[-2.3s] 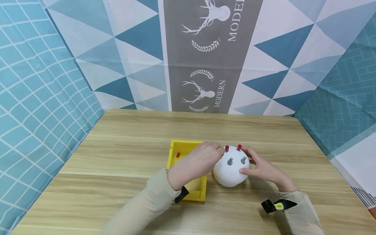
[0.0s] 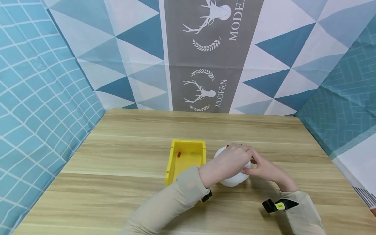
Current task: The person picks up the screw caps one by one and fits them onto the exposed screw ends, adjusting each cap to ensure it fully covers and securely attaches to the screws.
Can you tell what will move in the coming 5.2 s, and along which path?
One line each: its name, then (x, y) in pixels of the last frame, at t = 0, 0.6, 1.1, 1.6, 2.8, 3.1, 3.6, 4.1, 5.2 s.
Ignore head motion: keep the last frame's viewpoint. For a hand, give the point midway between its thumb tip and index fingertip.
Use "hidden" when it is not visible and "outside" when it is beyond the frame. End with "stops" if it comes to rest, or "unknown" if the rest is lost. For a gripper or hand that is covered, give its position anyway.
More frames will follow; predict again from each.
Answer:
left hand: (247, 160) (246, 160) (246, 161) (247, 162) (207, 147) (191, 148) (184, 152) (182, 156) (184, 161)

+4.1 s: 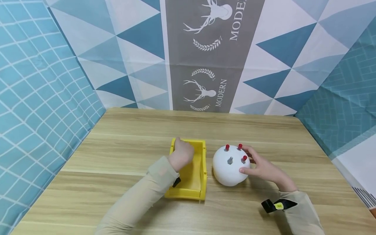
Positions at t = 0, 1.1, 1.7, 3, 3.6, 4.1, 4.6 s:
small red screw cap: hidden hidden hidden hidden (222, 149) (230, 151) (232, 157)
left hand: (182, 156) (184, 160) (184, 159) (200, 149) (220, 152) (229, 155) (232, 158)

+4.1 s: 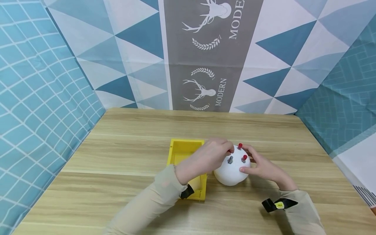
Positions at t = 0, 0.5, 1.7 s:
left hand: (229, 155) (231, 158) (231, 164)

